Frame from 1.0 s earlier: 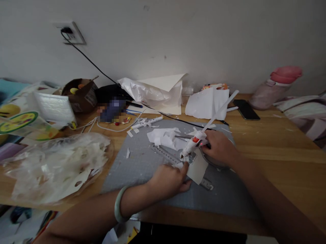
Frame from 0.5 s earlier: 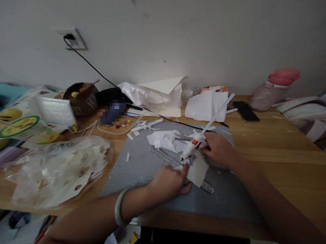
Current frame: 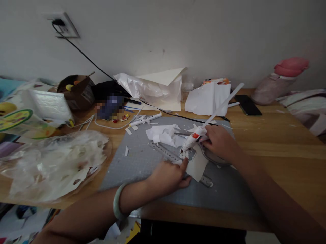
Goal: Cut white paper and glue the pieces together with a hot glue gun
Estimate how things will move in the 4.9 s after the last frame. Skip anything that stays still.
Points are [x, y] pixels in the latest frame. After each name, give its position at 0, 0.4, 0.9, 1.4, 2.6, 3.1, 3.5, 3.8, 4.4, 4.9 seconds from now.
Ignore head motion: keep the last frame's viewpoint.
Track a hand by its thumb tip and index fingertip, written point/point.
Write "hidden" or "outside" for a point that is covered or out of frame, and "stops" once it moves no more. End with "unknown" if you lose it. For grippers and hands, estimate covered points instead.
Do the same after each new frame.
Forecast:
white hot glue gun: [194, 139] [194, 137] [197, 137] [198, 136] [201, 136] stops
right hand: [202, 138]/[201, 135] [203, 135]/[201, 133] [206, 135]/[203, 133] [207, 137]/[204, 132] [211, 135]/[208, 131] [209, 137]/[207, 132] [210, 135]/[208, 133] stops

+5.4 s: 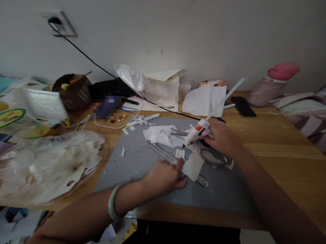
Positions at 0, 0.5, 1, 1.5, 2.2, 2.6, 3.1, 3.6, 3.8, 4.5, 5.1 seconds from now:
white hot glue gun: [198, 131] [188, 118] [182, 119] [185, 120] stops
folded white paper scrap: hidden hidden hidden hidden [183, 162] [178, 167] [170, 178] [172, 177] stops
left hand: [185, 179]/[181, 160] [185, 179]/[181, 159] [185, 181]/[183, 162] [187, 167]/[185, 147] [188, 165]/[187, 160] [180, 161]/[174, 163] [165, 180]/[160, 181] [179, 160]/[176, 162] [176, 156]/[173, 159] stops
right hand: [205, 135]/[203, 131] [191, 123]/[192, 120] [184, 124]/[185, 119] [194, 140]/[195, 144] [189, 164]/[190, 165] [192, 155]/[191, 158] [193, 152]/[191, 154] [186, 157]/[183, 158] [185, 155]/[183, 155] [185, 152]/[183, 152] [185, 152]/[183, 153]

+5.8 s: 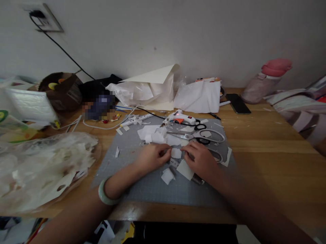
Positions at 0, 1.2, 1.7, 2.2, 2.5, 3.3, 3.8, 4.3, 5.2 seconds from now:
left hand: [170, 151]/[170, 154] [174, 158]/[174, 150] [174, 156]/[172, 153] [173, 155]/[168, 160] [174, 156]/[166, 162] [175, 160]/[167, 161] [174, 156]/[172, 153] [174, 156]/[174, 148] [172, 154]/[172, 149]
right hand: [186, 152]/[180, 151] [185, 154]/[179, 153] [186, 155]/[180, 154] [185, 156]/[180, 156] [185, 157]/[179, 157] [184, 159]/[179, 158] [183, 155]/[178, 153] [181, 154]/[176, 150] [179, 153]/[177, 151]

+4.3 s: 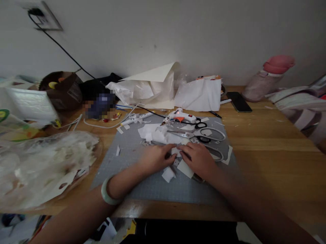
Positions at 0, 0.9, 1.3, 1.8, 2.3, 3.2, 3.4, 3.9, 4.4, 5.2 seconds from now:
left hand: [175, 154]/[174, 147] [172, 153]/[173, 148] [172, 153]/[172, 148] [172, 154]/[173, 149] [176, 154]/[175, 147] [175, 153]/[174, 156] [176, 154]/[175, 157] [178, 155]/[177, 156] [178, 155]/[175, 158] [178, 153]/[172, 156]
right hand: [181, 152]/[177, 149] [180, 152]/[177, 149] [180, 152]/[177, 148] [181, 151]/[179, 150] [182, 151]/[181, 153] [181, 153]/[178, 153] [180, 153]/[178, 153] [181, 154]/[180, 158] [182, 154]/[179, 155] [184, 150]/[182, 152]

